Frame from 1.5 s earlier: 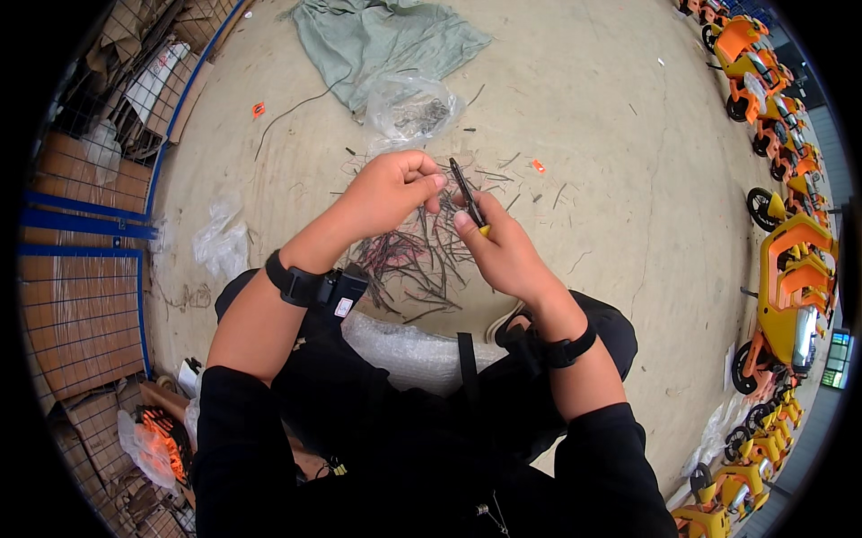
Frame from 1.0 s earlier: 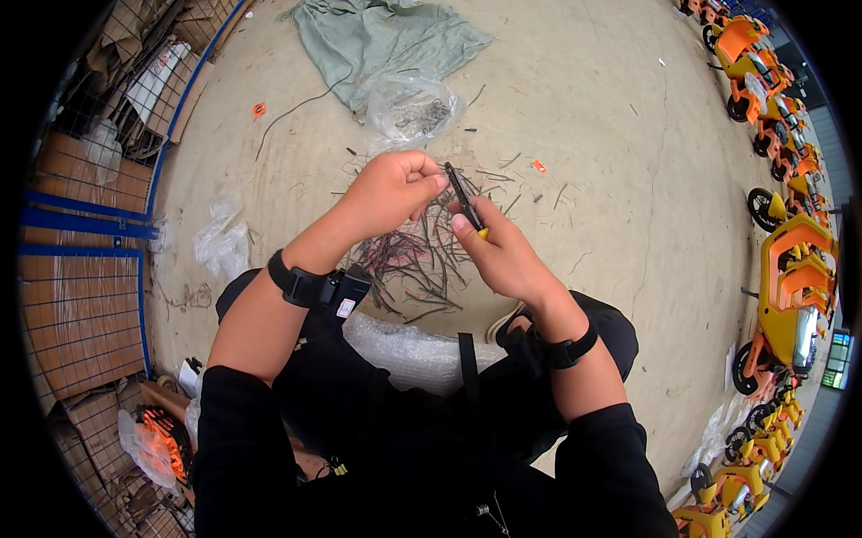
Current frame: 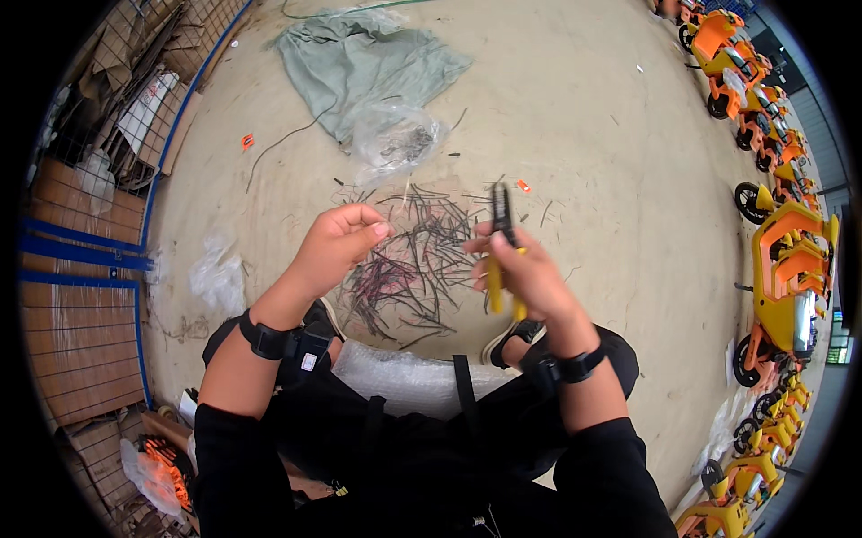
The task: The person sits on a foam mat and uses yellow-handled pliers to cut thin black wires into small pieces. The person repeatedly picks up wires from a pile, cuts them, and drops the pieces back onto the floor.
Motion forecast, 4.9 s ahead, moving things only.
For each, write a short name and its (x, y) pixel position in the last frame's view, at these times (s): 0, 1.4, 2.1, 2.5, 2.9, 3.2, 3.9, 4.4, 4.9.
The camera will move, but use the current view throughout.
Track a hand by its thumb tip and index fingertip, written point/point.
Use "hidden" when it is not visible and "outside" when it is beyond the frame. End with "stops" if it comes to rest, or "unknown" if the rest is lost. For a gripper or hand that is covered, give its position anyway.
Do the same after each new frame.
yellow-handled wire stripping pliers: (505, 245) (492, 229) (454, 255) (456, 256) (456, 253) (462, 249) (461, 266) stops
thin wire strand: (397, 215) (450, 241) (428, 211) (430, 211) (428, 213) (430, 217) (428, 228) stops
left hand: (384, 227)/(387, 233) (442, 241)/(440, 249) (425, 223)/(427, 225) (425, 221)/(426, 225) (425, 220)/(426, 225) (425, 220)/(425, 225) (420, 226)/(425, 230) (418, 227)/(422, 238) (419, 231)/(422, 238)
right hand: (500, 231)/(484, 226) (463, 228)/(465, 208) (441, 263)/(428, 249) (440, 264)/(430, 248) (441, 264)/(436, 251) (447, 258)/(447, 246) (449, 271)/(434, 258) (444, 274)/(434, 263) (442, 275)/(436, 264)

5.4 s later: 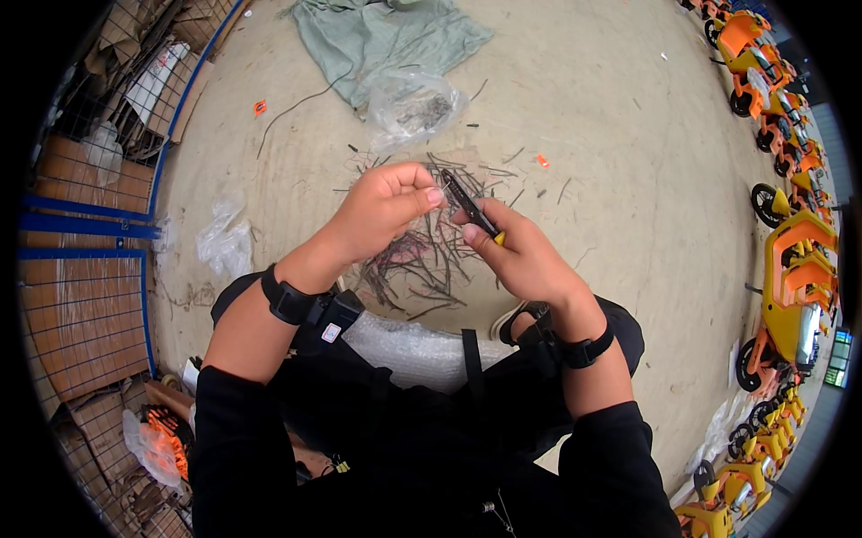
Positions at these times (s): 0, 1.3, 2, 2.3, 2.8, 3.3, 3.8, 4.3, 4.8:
yellow-handled wire stripping pliers: (485, 223) (494, 199) (424, 206) (480, 211) (514, 223) (492, 220) (485, 228) stops
thin wire strand: (443, 190) (348, 180) (283, 172) (341, 175) (471, 204) (465, 205) (461, 214) stops
left hand: (437, 192)/(438, 202) (271, 82)/(292, 78) (180, 105)/(190, 99) (210, 100)/(222, 95) (307, 112)/(298, 111) (457, 200)/(461, 203) (456, 206)/(459, 205) stops
right hand: (466, 232)/(462, 221) (480, 212)/(484, 207) (405, 213)/(409, 209) (457, 220)/(454, 225) (493, 207)/(487, 218) (468, 213)/(466, 213) (461, 225)/(458, 223) (464, 225)/(459, 222) (461, 230)/(454, 215)

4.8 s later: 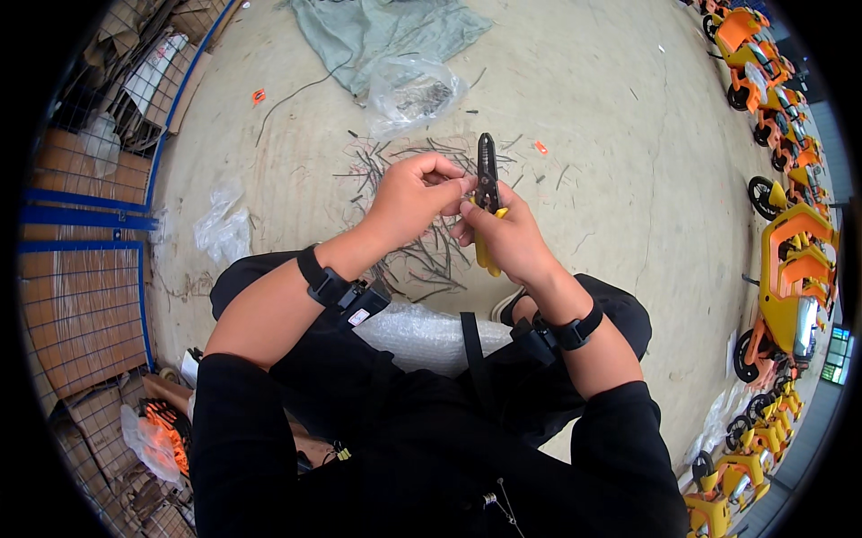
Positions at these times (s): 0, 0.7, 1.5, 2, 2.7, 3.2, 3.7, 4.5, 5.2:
yellow-handled wire stripping pliers: (488, 203) (479, 216) (477, 211) (476, 212) (477, 209) (476, 209) (476, 209) (475, 209) (531, 180)
thin wire strand: (467, 190) (460, 162) (455, 163) (454, 166) (454, 166) (453, 166) (453, 166) (451, 165) (474, 157)
left hand: (465, 184)/(463, 182) (452, 166)/(449, 167) (448, 167)/(447, 169) (452, 170)/(445, 174) (451, 171)/(447, 176) (449, 171)/(445, 176) (450, 171)/(444, 175) (446, 169)/(441, 173) (425, 179)/(424, 182)
right hand: (466, 203)/(459, 189) (461, 210)/(452, 179) (456, 213)/(453, 189) (455, 216)/(454, 193) (457, 212)/(455, 194) (457, 212)/(455, 193) (457, 212)/(453, 193) (458, 211)/(454, 193) (515, 180)/(513, 169)

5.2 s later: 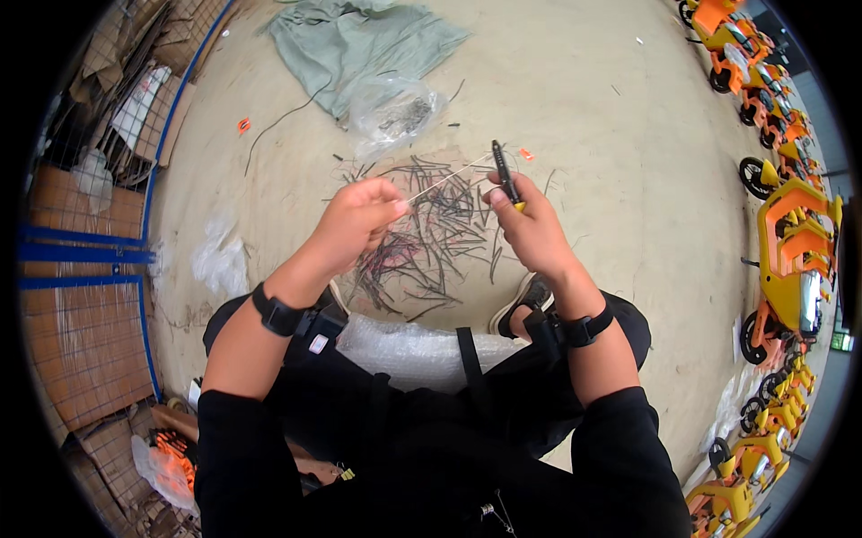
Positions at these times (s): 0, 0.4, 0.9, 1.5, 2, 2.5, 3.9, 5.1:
yellow-handled wire stripping pliers: (510, 192) (564, 179) (588, 162) (643, 173) (566, 196) (493, 239) (472, 249) (472, 249)
thin wire strand: (448, 178) (432, 183) (391, 155) (220, 198) (242, 174) (265, 178) (418, 131) (448, 174)
left hand: (403, 204)/(402, 207) (336, 214)/(334, 216) (266, 201)/(263, 208) (204, 195)/(205, 201) (225, 173)/(232, 176) (252, 174)/(256, 182) (332, 165)/(333, 178) (434, 176)/(431, 190)
right hand: (494, 194)/(492, 183) (544, 177)/(541, 166) (566, 159)/(562, 149) (623, 153)/(620, 146) (549, 186)/(547, 187) (481, 238)/(490, 238) (528, 123)/(510, 134) (459, 175)/(462, 180)

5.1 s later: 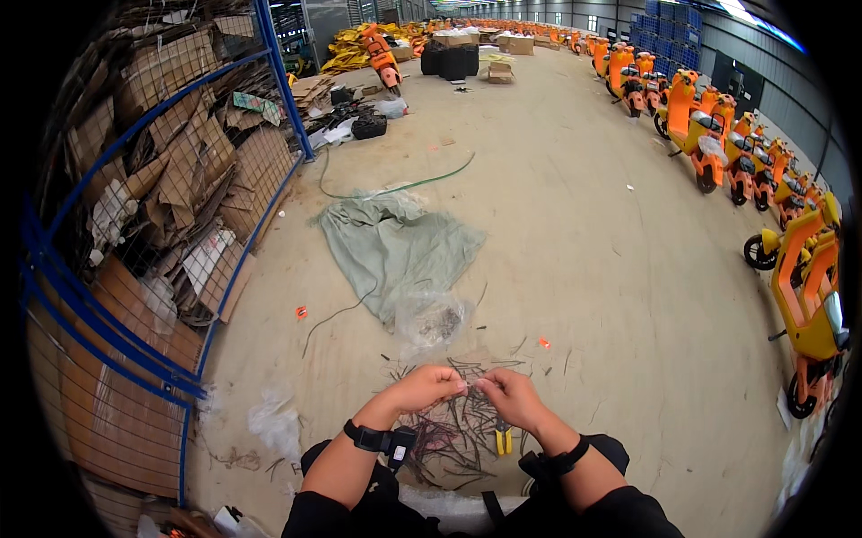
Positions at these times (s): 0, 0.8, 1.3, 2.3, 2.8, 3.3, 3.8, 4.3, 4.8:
thin wire strand: (471, 383) (451, 356) (452, 355) (462, 360) (470, 358) (467, 357) (457, 355) (464, 362) (471, 361)
left hand: (462, 386)/(461, 395) (423, 337)/(435, 339) (435, 343)/(440, 346) (455, 361)/(461, 372) (455, 363)/(462, 371) (458, 360)/(472, 360) (445, 344)/(455, 338) (458, 358)/(462, 351) (466, 365)/(474, 364)
right hand: (479, 385)/(482, 386) (469, 355)/(466, 365) (462, 368)/(464, 370) (469, 364)/(470, 362) (484, 350)/(485, 351) (480, 351)/(474, 360) (464, 364)/(460, 371) (467, 371)/(467, 372) (479, 359)/(480, 360)

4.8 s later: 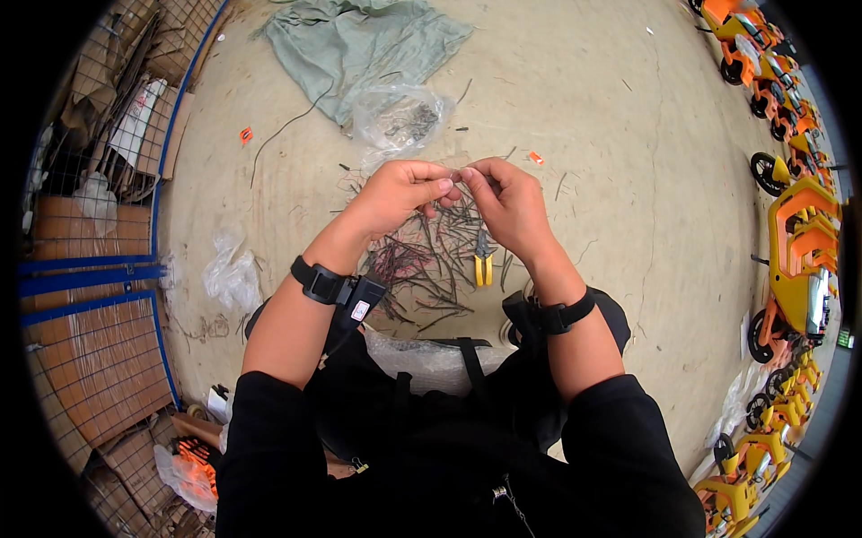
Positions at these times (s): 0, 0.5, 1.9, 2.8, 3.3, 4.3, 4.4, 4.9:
thin wire strand: (457, 176) (455, 180) (434, 168) (450, 194) (420, 164) (331, 166) (348, 182) (339, 162)
left hand: (450, 183)/(460, 180) (444, 185)/(456, 188) (426, 157)/(444, 153) (440, 201)/(445, 194) (387, 154)/(389, 146) (326, 173)/(326, 164) (340, 192)/(340, 184) (308, 163)/(331, 151)
right hand: (470, 176)/(471, 177) (468, 177)/(470, 182) (446, 195)/(444, 194) (459, 198)/(462, 188) (478, 194)/(467, 201) (564, 185)/(553, 193) (576, 177)/(566, 182) (528, 190)/(527, 189)

